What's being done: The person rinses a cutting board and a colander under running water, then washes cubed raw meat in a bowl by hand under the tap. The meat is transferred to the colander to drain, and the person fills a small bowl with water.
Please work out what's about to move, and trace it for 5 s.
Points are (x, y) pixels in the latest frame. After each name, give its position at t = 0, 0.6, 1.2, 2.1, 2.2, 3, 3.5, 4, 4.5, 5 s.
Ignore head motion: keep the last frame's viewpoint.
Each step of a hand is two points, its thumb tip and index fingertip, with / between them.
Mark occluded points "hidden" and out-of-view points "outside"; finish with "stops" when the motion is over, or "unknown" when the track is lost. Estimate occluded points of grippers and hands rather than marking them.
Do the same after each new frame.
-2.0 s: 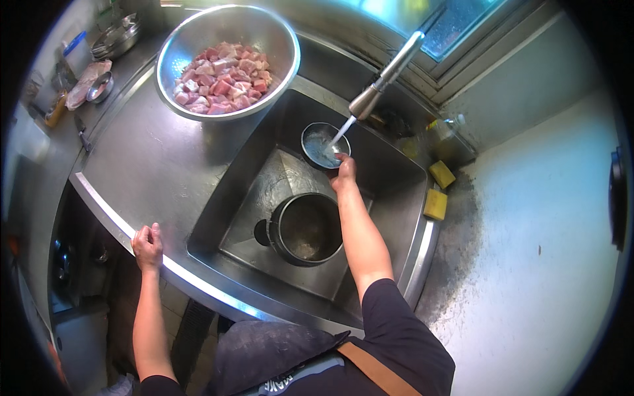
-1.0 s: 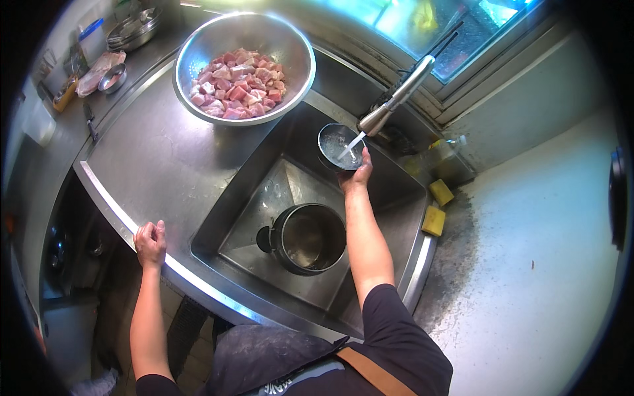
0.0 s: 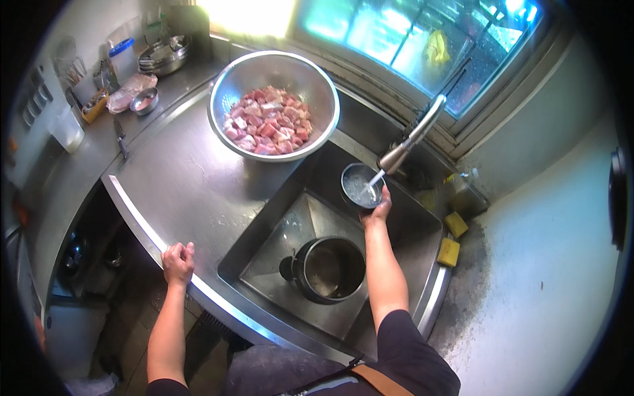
small metal bowl: (363, 186) (364, 188) (364, 186) (362, 187) (362, 187) (361, 187) (363, 190) (367, 251) (352, 256) (359, 187)
right hand: (387, 187)/(372, 178) (387, 189)/(374, 180) (388, 187)/(376, 177) (388, 189)/(375, 180) (389, 189)/(375, 180) (388, 188)/(374, 180) (389, 191)/(375, 182) (382, 251)/(381, 244) (367, 268)/(368, 248) (381, 189)/(371, 185)

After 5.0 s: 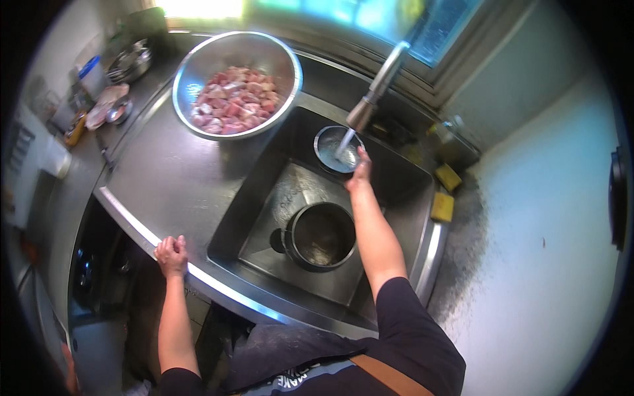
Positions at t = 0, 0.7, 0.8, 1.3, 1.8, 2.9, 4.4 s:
left hand: (182, 236)/(177, 247) (149, 232)/(136, 237) (146, 229)/(134, 240) (150, 232)/(142, 242) stops
right hand: (362, 148)/(352, 146) (366, 140)/(350, 133) (365, 141)/(350, 134) (373, 141)/(357, 133) stops

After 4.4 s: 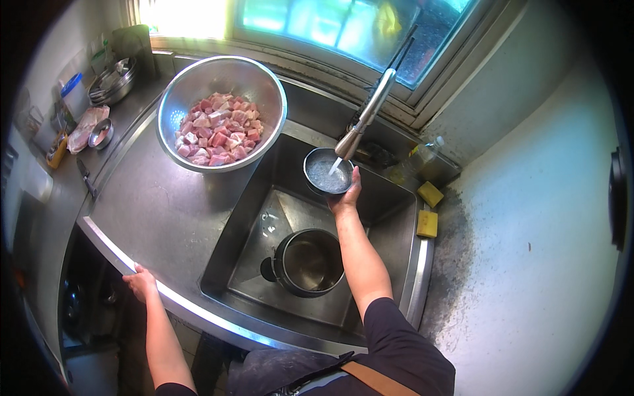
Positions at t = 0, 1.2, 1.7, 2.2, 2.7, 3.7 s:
small metal bowl: (328, 171) (330, 174) (348, 235) (327, 216) (336, 172) (323, 175)
right hand: (359, 168)/(337, 160) (359, 171)/(341, 164) (358, 231)/(360, 214) (343, 222)/(344, 202) (345, 170)/(340, 167) (343, 172)/(334, 164)

